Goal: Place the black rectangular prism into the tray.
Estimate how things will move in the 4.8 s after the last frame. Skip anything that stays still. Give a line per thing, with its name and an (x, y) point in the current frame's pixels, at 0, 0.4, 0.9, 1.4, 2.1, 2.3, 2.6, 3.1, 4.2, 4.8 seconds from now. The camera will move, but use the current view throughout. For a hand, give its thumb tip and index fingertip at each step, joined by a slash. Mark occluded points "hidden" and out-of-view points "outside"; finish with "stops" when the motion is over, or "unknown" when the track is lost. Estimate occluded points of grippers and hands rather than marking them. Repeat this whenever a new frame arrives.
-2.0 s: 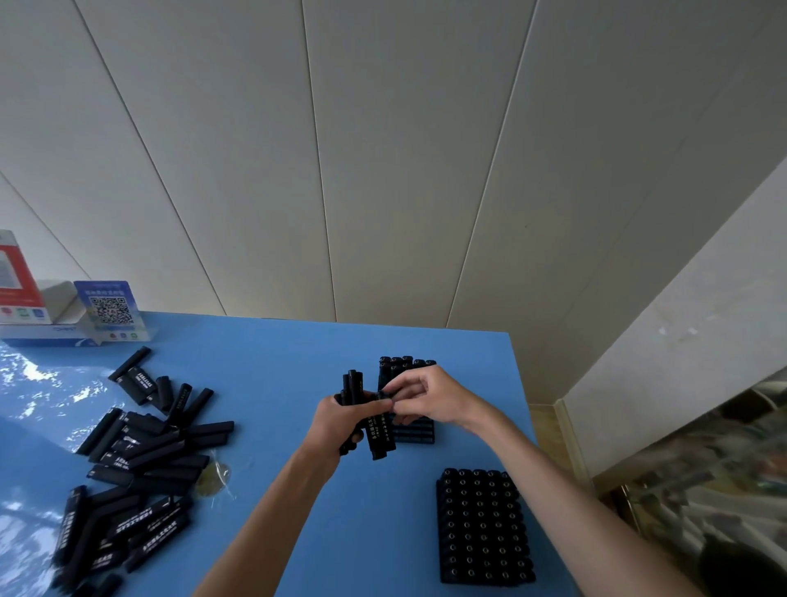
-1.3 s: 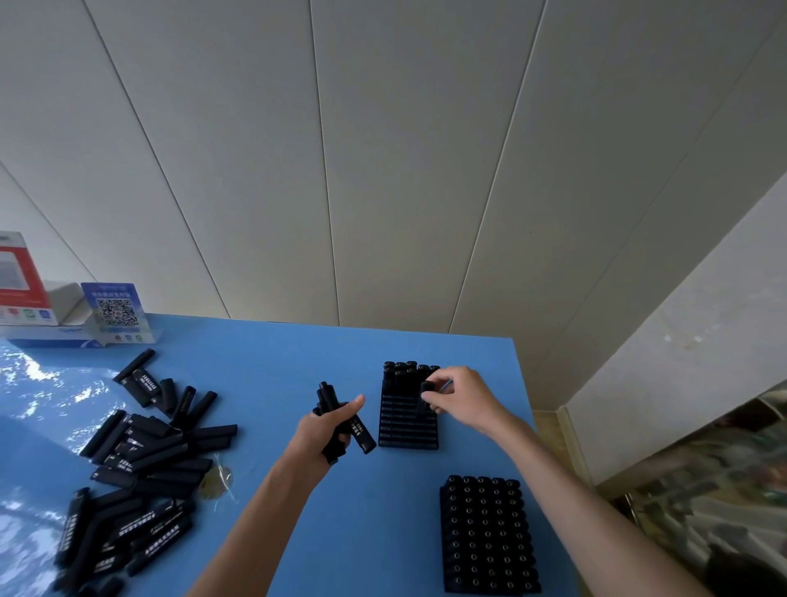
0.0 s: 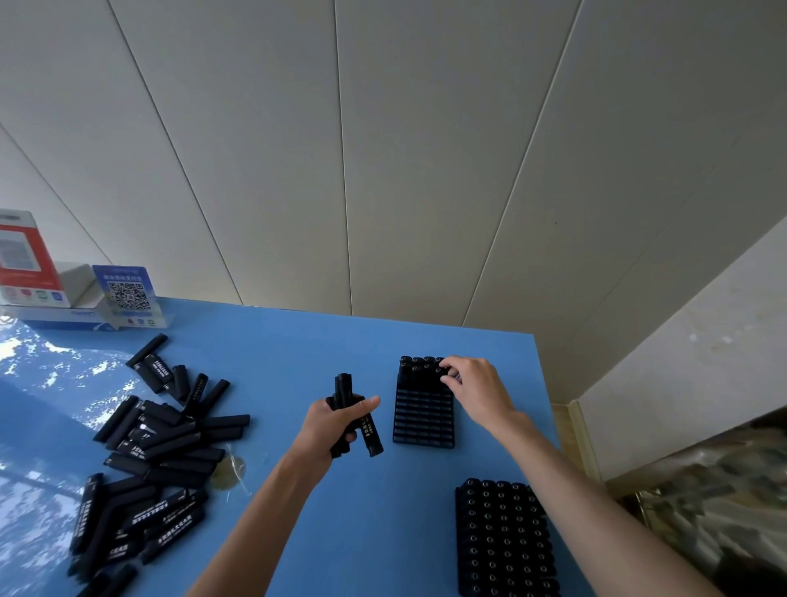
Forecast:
bunch of black lighters: (343, 412) (352, 404) (366, 413) (348, 415) (351, 410) (351, 411) (351, 410) (354, 408) (334, 405) (332, 412)
black lighter: (369, 431) (385, 410) (420, 412) (458, 375) (458, 371) (458, 369) (459, 371) (455, 368) hidden hidden
black lighter: hidden hidden hidden hidden (369, 391) (370, 392) (370, 391) (379, 394) (408, 396) (424, 388)
left hand: (380, 399)/(364, 408) (391, 386)/(375, 397) (406, 394)/(387, 410) (373, 409)/(360, 411) (370, 404)/(367, 410) (370, 404)/(368, 406) (370, 403)/(366, 401) (375, 402)/(370, 402) (357, 391)/(356, 398) (353, 403)/(351, 410)
right hand: (445, 377)/(441, 366) (423, 398)/(422, 405) (432, 417)/(432, 412) (466, 374)/(466, 370) (456, 378)/(456, 370) (457, 375)/(456, 367) (458, 379)/(457, 371) (457, 375)/(466, 372) (417, 414)/(415, 405) (422, 391)/(422, 384)

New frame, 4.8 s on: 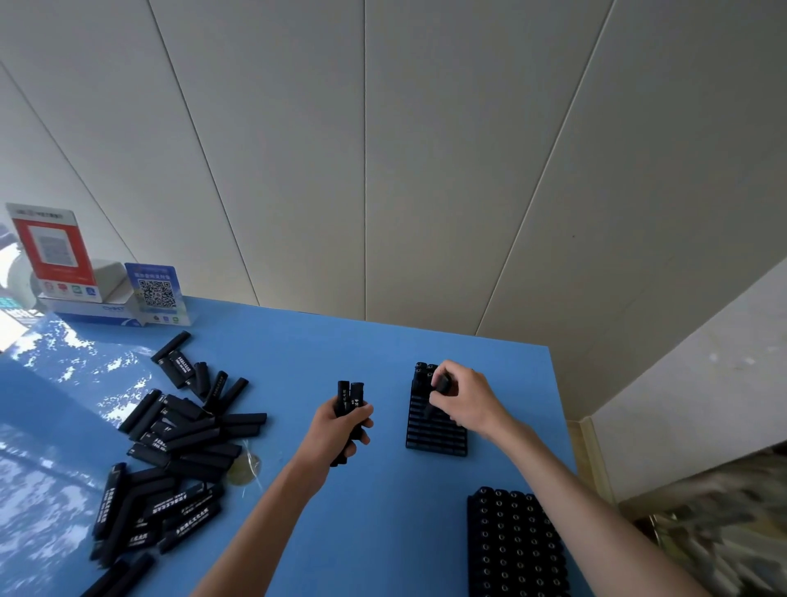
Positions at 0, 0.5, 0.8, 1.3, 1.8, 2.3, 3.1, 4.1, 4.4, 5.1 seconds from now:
bunch of black lighters: (348, 414) (349, 417) (351, 416) (358, 414) (358, 408) (374, 410) (350, 409) (367, 405) (384, 402) (370, 404)
black lighter: (438, 394) (431, 385) (424, 385) (423, 387) hidden hidden hidden hidden hidden hidden
black lighter: hidden hidden hidden (369, 401) (392, 397) (417, 400) (437, 390) hidden hidden hidden
black lighter: hidden hidden hidden hidden (361, 393) (378, 396) (356, 394) (396, 397) (410, 405) (444, 403)
left hand: (368, 406)/(366, 413) (366, 419)/(365, 414) (366, 418)/(365, 416) (369, 414)/(375, 411) (388, 407)/(384, 404) (401, 399)/(398, 409) (366, 402)/(363, 404) (401, 409)/(391, 407) (417, 420)/(407, 410) (388, 387)/(386, 414)
right hand: (436, 397)/(436, 390) (427, 389)/(434, 393) (430, 386)/(431, 387) (434, 392)/(440, 399) (430, 386)/(426, 395) (439, 391)/(439, 386) (438, 394)/(435, 386) (442, 381)/(430, 373) (425, 402)/(422, 398) (445, 409)/(447, 404)

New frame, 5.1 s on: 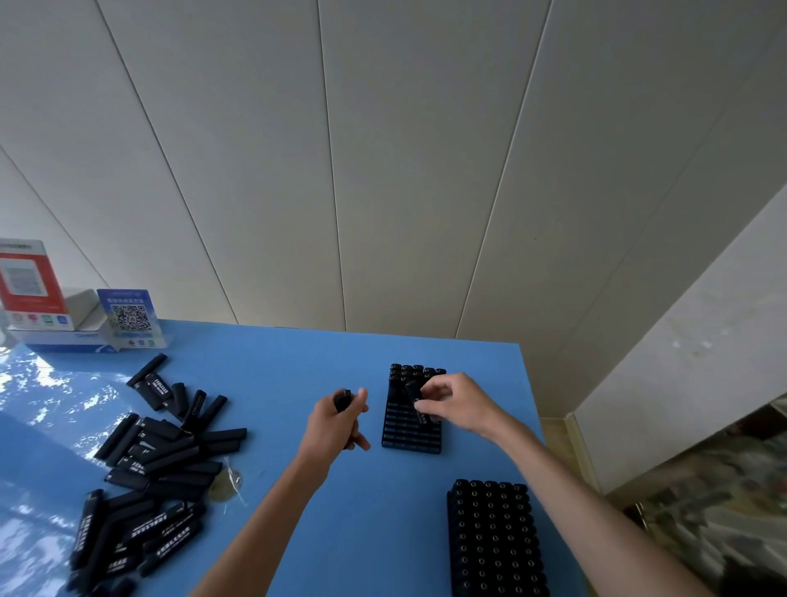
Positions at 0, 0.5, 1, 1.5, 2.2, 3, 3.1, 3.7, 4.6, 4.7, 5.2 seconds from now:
black lighter: (418, 402) (431, 385) (423, 386) (419, 384) hidden hidden hidden hidden hidden hidden hidden
black lighter: hidden hidden (355, 401) (363, 401) (394, 403) (433, 384) (432, 383) (433, 386) hidden hidden hidden
black lighter: hidden hidden hidden (340, 403) (363, 401) (350, 396) (350, 394) (355, 394) (385, 399) (391, 399) (442, 393)
left hand: (362, 391)/(362, 417) (355, 403)/(358, 407) (357, 396)/(360, 404) (359, 400)/(363, 409) (381, 396)/(385, 412) (356, 397)/(355, 411) (356, 395)/(357, 407) (358, 396)/(356, 407) (385, 405)/(391, 401) (389, 407)/(395, 397) (374, 397)/(378, 379)
right hand: (419, 408)/(421, 403) (430, 394)/(431, 392) (422, 391)/(422, 387) (419, 388)/(422, 383) (409, 396)/(410, 391) (434, 388)/(433, 380) (432, 386)/(431, 379) (435, 389)/(433, 381) (399, 398)/(399, 395) (407, 403)/(401, 396) (444, 405)/(443, 398)

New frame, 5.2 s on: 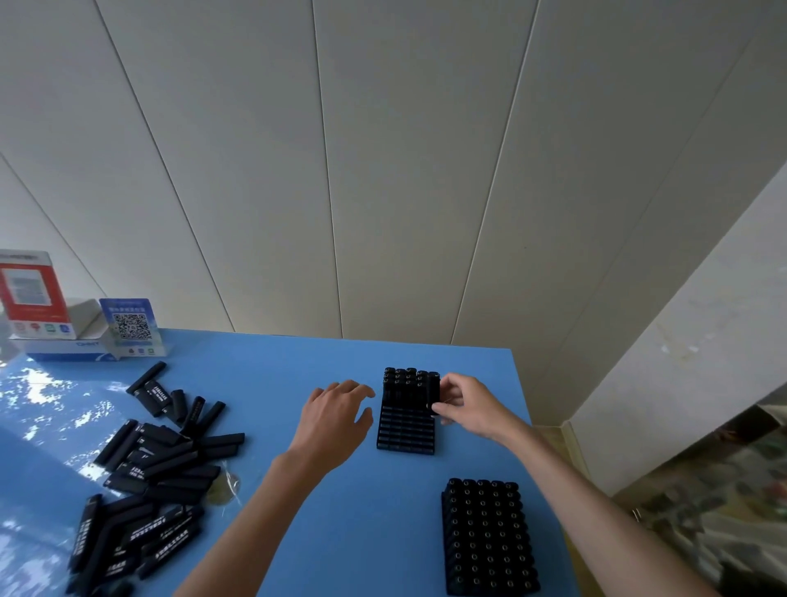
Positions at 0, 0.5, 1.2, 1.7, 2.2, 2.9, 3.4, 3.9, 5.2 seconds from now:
left hand: (368, 398)/(373, 381) (351, 405)/(355, 391) (351, 408)/(354, 393) (352, 409)/(356, 394) (353, 408)/(357, 392) (352, 406)/(356, 391) (351, 406)/(353, 390) (280, 492)/(284, 470) outside
right hand: (437, 406)/(436, 399) (441, 405)/(447, 394) (443, 396)/(444, 393) (440, 396)/(445, 388) (439, 397)/(442, 387) (432, 396)/(437, 385) (404, 405)/(401, 401) (331, 475)/(328, 456) (41, 557)/(60, 536)

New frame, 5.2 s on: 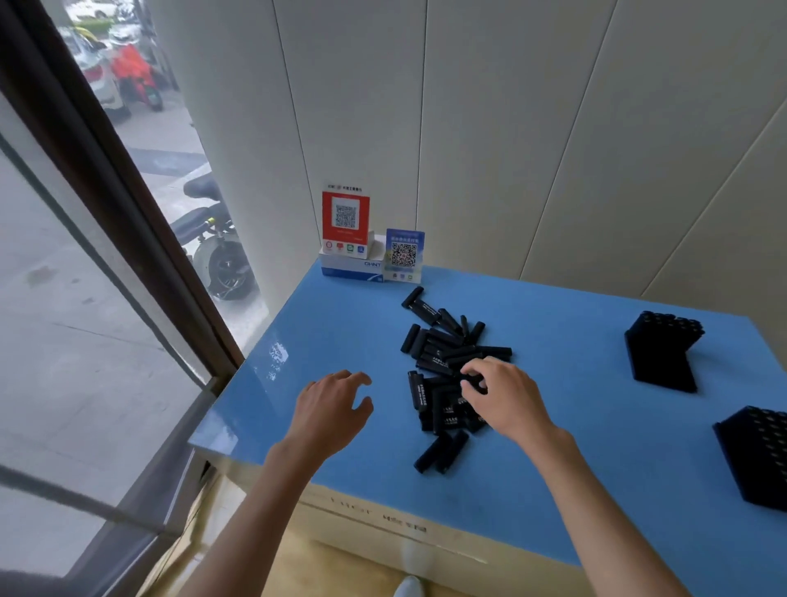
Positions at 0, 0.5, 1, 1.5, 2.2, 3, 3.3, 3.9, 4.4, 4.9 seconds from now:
bunch of black lighters: hidden hidden hidden (416, 300) (418, 311) (410, 331) (393, 323) (364, 328) (361, 337) (358, 340)
left hand: (369, 389)/(369, 372) (382, 318)/(380, 314) (405, 291)/(397, 295) (401, 293)/(403, 287) (421, 315)/(408, 309) (424, 340)/(394, 334) (398, 336)/(381, 328) (379, 329)/(379, 330) (378, 337)/(376, 337) (375, 344)/(372, 341)
right hand: (463, 380)/(461, 372) (451, 324)/(451, 321) (459, 318)/(460, 317) (481, 330)/(481, 331) (489, 336)/(488, 336) (479, 332)/(476, 334) (480, 338)/(476, 337) (464, 357)/(454, 336) (435, 366)/(436, 352) (431, 351)/(435, 344)

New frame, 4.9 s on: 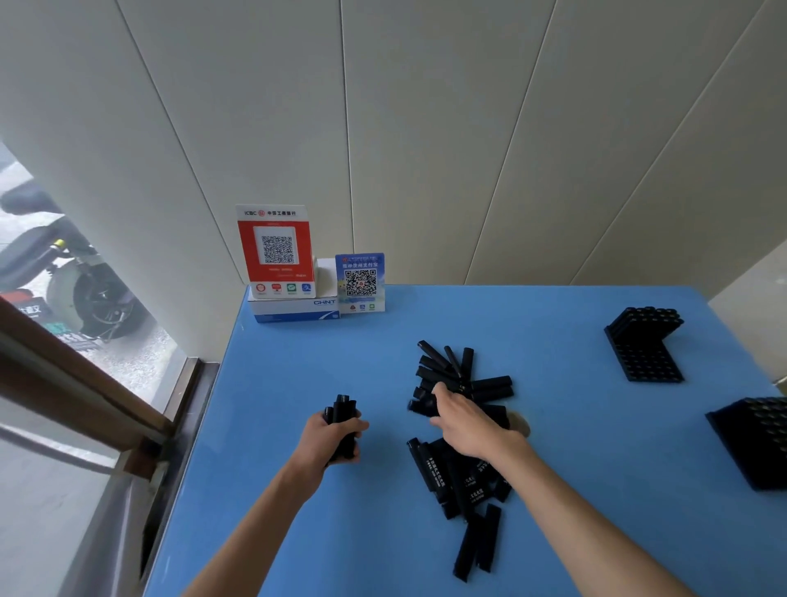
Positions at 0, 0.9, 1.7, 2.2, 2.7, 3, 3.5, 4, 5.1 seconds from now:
bunch of black lighters: (342, 427) (441, 427) (758, 561) (730, 457) (715, 403) (710, 385) (681, 371) (644, 363) (618, 366)
small bunch of black lighters: (450, 412) (587, 442) outside outside (762, 377) (733, 370) (701, 366) hidden hidden
black lighter: hidden hidden hidden hidden hidden hidden hidden (710, 337) (660, 330)
left hand: (366, 428)/(360, 421) (465, 438)/(459, 430) outside/(779, 562) (762, 463)/(748, 454) (747, 380)/(724, 395) (740, 364)/(725, 384) (694, 351)/(695, 364) (661, 343)/(651, 353) (641, 357)/(624, 358)
right hand: (433, 414)/(437, 404) (568, 430)/(579, 446) outside outside (757, 385)/(751, 378) (726, 381)/(723, 366) (708, 358)/(674, 343) (708, 338)/(702, 331) (667, 329)/(661, 320)

